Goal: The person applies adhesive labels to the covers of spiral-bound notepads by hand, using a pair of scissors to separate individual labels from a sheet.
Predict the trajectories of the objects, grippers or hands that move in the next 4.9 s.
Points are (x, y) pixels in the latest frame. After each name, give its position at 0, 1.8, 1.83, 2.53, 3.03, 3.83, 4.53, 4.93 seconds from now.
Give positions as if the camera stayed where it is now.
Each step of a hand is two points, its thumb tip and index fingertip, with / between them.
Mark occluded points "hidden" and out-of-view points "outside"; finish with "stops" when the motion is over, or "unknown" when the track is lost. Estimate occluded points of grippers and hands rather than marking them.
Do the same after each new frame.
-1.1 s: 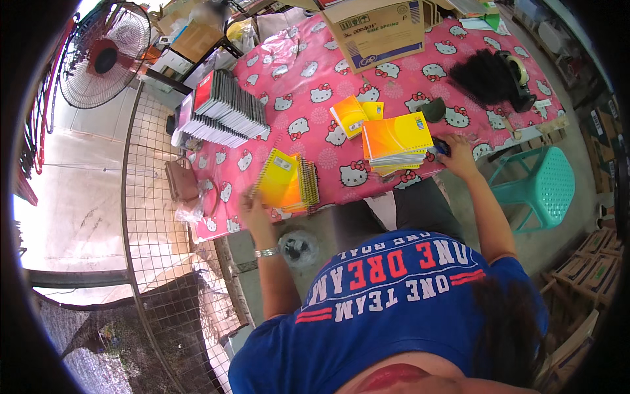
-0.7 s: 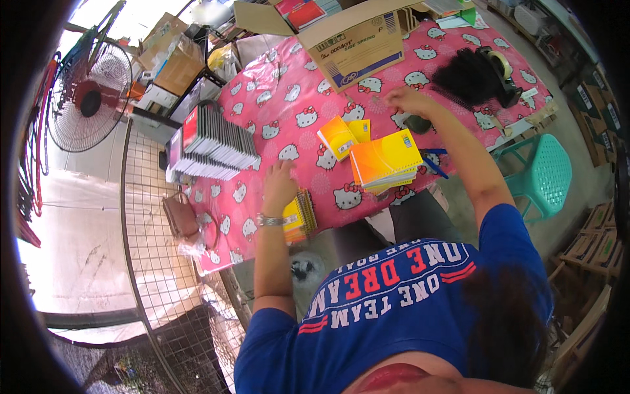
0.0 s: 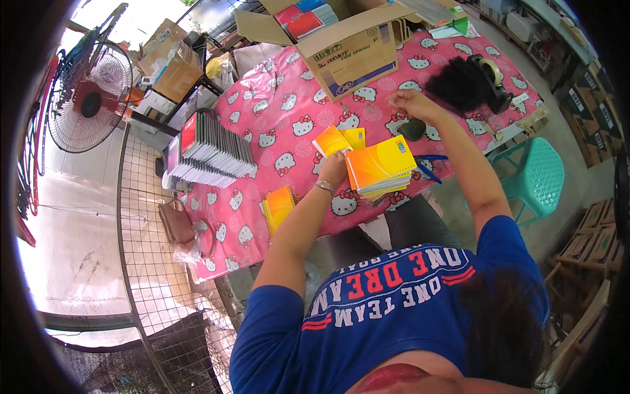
yellow-orange spiral notepad: (380, 163) (390, 155) (393, 153) (391, 154) (390, 154) (388, 157) (396, 157) (390, 161)
black spiral binding coil: hidden hidden hidden (441, 108) (430, 99) (409, 145) (414, 157) (427, 158)
left hand: (346, 162)/(345, 155) (376, 159)/(383, 138) (378, 159)/(383, 140) (396, 157)/(387, 153) (385, 156)/(386, 146) (388, 153)/(386, 144) (391, 159)/(388, 145) (389, 159)/(385, 149)
right hand: (390, 103)/(391, 108) (422, 105)/(417, 91) (427, 102)/(424, 90) (438, 111)/(438, 107) (435, 103)/(429, 93) (405, 157)/(395, 141) (405, 155)/(397, 136) (398, 132)/(408, 116)

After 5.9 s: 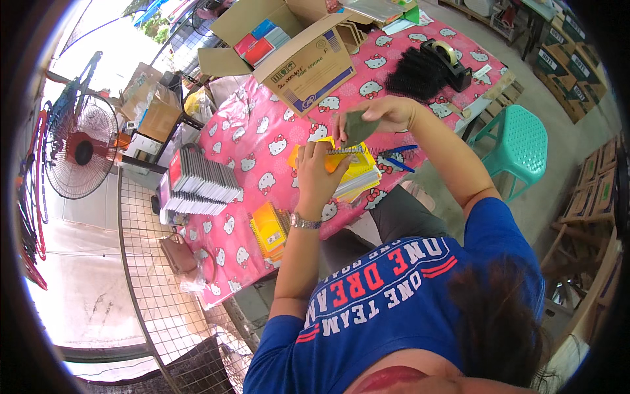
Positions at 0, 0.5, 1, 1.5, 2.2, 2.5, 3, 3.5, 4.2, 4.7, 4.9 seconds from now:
yellow-orange spiral notepad: (335, 158) (330, 155) (330, 151) (335, 152) (290, 167) (264, 230) (259, 227) stops
yellow-orange spiral notepad: (295, 158) (295, 158) (295, 158) (295, 158) (295, 158) (295, 158) (304, 158) (302, 158) (306, 149) stops
blue-handled pliers: (396, 157) (396, 157) (396, 157) (397, 151) (338, 175) (390, 153) (380, 156) (381, 156) (377, 154) stops
dark green rubber pad: (358, 128) (329, 139) (359, 112) (380, 125) stops
black spiral binding coil: (366, 150) (349, 147) (334, 143) (329, 134) (284, 155) (255, 235) hidden hidden hidden hidden hidden
left hand: (347, 157)/(331, 148) (326, 158)/(314, 149) (323, 154)/(316, 148) (316, 155)/(314, 148) (282, 193)/(277, 186) (262, 245)/(255, 243) (296, 154)/(294, 149) (304, 162)/(294, 164) (299, 164)/(293, 165) (297, 164)/(295, 163) (299, 159)/(302, 157)
right hand: (352, 135)/(337, 138) (336, 142)/(324, 142) (356, 129)/(356, 117) (396, 168)/(395, 144) (345, 178)/(334, 163) (390, 159)/(387, 143) (379, 167)/(376, 149) (381, 166)/(378, 149) (377, 163)/(376, 145) stops

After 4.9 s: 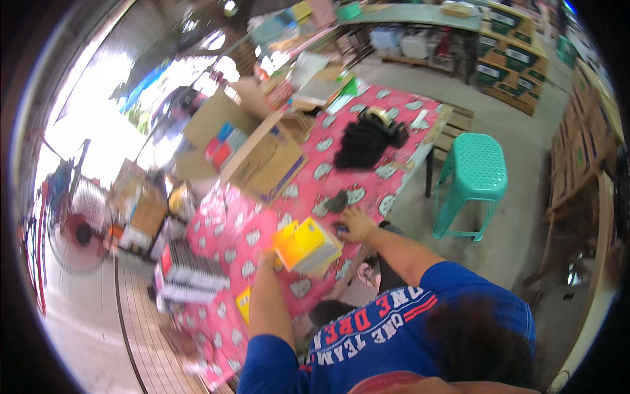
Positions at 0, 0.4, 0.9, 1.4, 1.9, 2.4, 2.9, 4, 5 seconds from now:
yellow-orange spiral notepad: (282, 237) (271, 250) (274, 245) (263, 229) (265, 235) (279, 248) (288, 226) (290, 245) (295, 242)
yellow notepad cover sheet: (290, 228) (290, 228) (290, 228) (290, 228) (307, 204) (331, 165) (310, 187) hidden hidden
left hand: (277, 247)/(280, 245) (263, 245)/(264, 245) (267, 245)/(266, 246) (256, 233)/(251, 229) (259, 241)/(246, 229) (267, 248)/(263, 230) (281, 231)/(275, 216) (282, 254)/(259, 245) (314, 237)/(301, 236)
right hand: (342, 237)/(338, 222) (349, 231)/(343, 216) (339, 236)/(332, 221) (340, 229)/(337, 216) (291, 214)/(283, 205) (349, 170)/(335, 149) (320, 182)/(307, 178) (305, 239)/(301, 217) (355, 177)/(353, 173)

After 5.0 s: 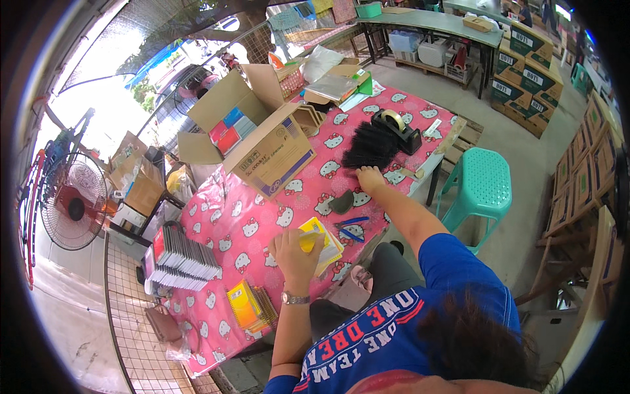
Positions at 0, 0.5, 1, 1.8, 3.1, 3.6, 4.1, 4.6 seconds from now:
black spiral binding coil: (366, 170) (334, 193) (323, 215) (324, 228) (315, 221) (318, 214) (315, 220) (319, 216)
left hand: (315, 236)/(302, 234) (311, 230)/(301, 233) (311, 234)/(304, 230) (303, 236)/(298, 229) (278, 237)/(269, 227) (304, 230)/(302, 225) stops
right hand: (360, 177)/(358, 173) (327, 195)/(324, 188) (318, 223)/(308, 220) (312, 237)/(306, 228) (311, 229)/(308, 220) (323, 213)/(312, 204) (321, 221)/(308, 217) (321, 222)/(307, 214)

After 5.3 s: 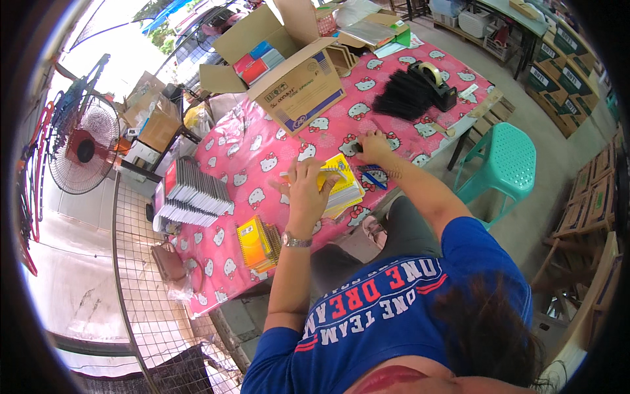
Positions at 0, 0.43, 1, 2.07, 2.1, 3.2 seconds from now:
yellow-orange spiral notepad: (316, 177) (321, 173) (316, 175) (321, 166) (316, 167) (285, 163)
blue-handled pliers: (372, 176) (372, 176) (372, 176) (372, 176) (372, 176) (305, 183)
dark green rubber pad: (358, 147) (342, 151) (318, 155) (349, 148) stops
black spiral binding coil: (354, 168) (348, 164) (328, 165) (312, 154) (307, 155) (273, 157)
left hand: (332, 172)/(323, 169) (334, 174)/(318, 166) (328, 172)/(310, 162) (299, 171)/(295, 169) (298, 173)/(295, 171) (271, 185)/(269, 183)
right hand: (354, 149)/(358, 137) (350, 149)/(337, 149) (340, 144)/(319, 146) (356, 157)/(360, 136) (358, 162)/(362, 139) (311, 190)/(303, 170)

